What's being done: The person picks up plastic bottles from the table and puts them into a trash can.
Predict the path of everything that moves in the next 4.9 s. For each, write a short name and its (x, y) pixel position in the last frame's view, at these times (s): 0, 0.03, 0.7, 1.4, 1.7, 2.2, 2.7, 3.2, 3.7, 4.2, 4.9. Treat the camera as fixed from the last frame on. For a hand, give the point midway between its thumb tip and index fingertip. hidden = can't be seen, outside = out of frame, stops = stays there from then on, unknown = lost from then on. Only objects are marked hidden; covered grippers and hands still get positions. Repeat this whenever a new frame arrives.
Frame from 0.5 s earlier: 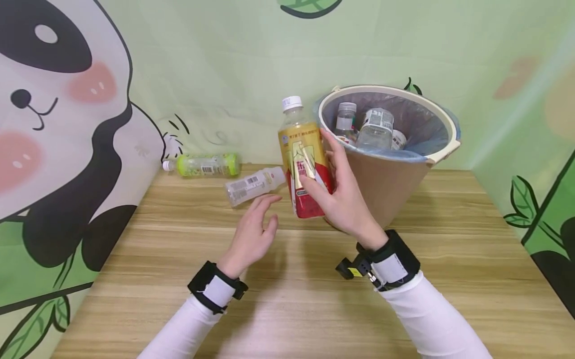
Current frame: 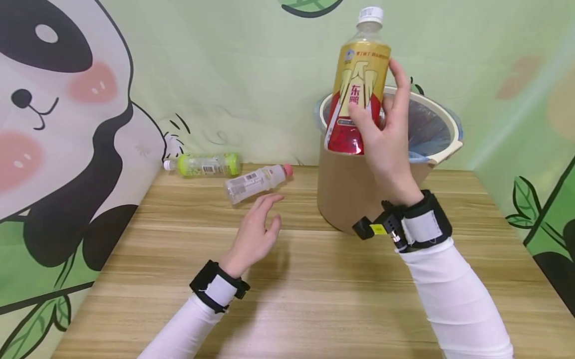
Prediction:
red and yellow labeled bottle: (358, 90) (364, 86) (370, 92) (366, 129) stops
clear bottle with pink cap: (257, 182) (257, 182) (257, 182) (257, 182) (257, 182) (257, 182) (257, 182) (257, 182) (258, 182) (262, 182) (268, 205)
left hand: (279, 204) (279, 204) (280, 205) (279, 206) (276, 205) (262, 199) (249, 199) (243, 191) (253, 182) (254, 187) (262, 212)
right hand: (361, 90) (364, 87) (377, 73) (354, 105) (344, 121) (318, 167) (307, 196) (304, 205) (303, 208) stops

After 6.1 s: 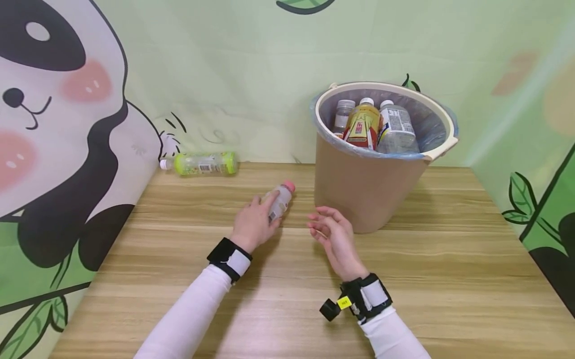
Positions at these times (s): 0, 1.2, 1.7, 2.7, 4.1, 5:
clear bottle with pink cap: (277, 205) (285, 209) (288, 208) (294, 201) (343, 110) (352, 103)
left hand: (277, 203) (280, 196) (279, 195) (272, 192) (274, 195) (276, 199)
right hand: (313, 211) (302, 208) (301, 202) (300, 190) (332, 101) (340, 118)

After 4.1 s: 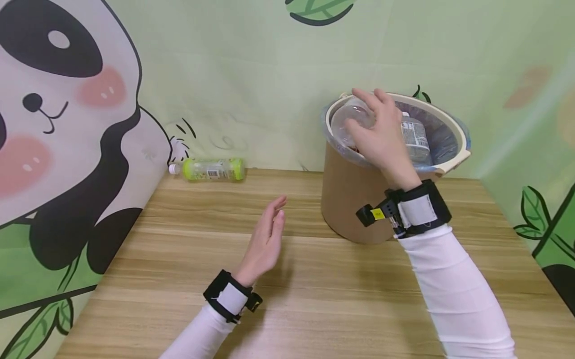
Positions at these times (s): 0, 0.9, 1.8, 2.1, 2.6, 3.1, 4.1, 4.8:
clear bottle with pink cap: (354, 119) (362, 112) stops
left hand: (282, 203) (284, 206) (279, 205) (272, 204) (254, 205) (246, 206) (230, 175) (228, 173)
right hand: (343, 110) (350, 127) (346, 129) (338, 142) (316, 184) (305, 206) (290, 224) (289, 229)

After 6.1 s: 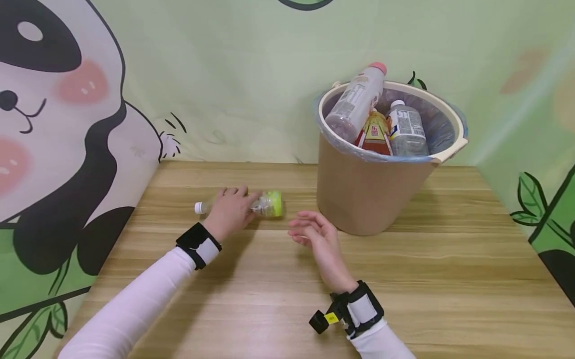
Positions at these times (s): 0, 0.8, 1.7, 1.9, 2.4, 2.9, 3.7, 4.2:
green labeled bottle with white cap: (243, 205) (242, 207) (267, 213) (272, 221) (279, 228) (286, 226) (282, 213) (309, 139)
left hand: (258, 201) (257, 204) (267, 193) (268, 198) (273, 204) (271, 205) (263, 206) (263, 206)
right hand: (295, 217) (300, 218) (301, 216) (297, 217) (287, 218) (291, 216) (290, 199) (322, 132)

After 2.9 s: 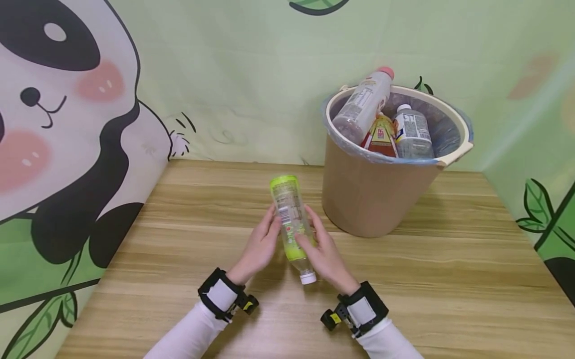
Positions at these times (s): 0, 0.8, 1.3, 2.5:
green labeled bottle with white cap: (292, 224) (288, 210) (318, 139) (405, 114)
right hand: (296, 216) (296, 198) (330, 133) (397, 105)

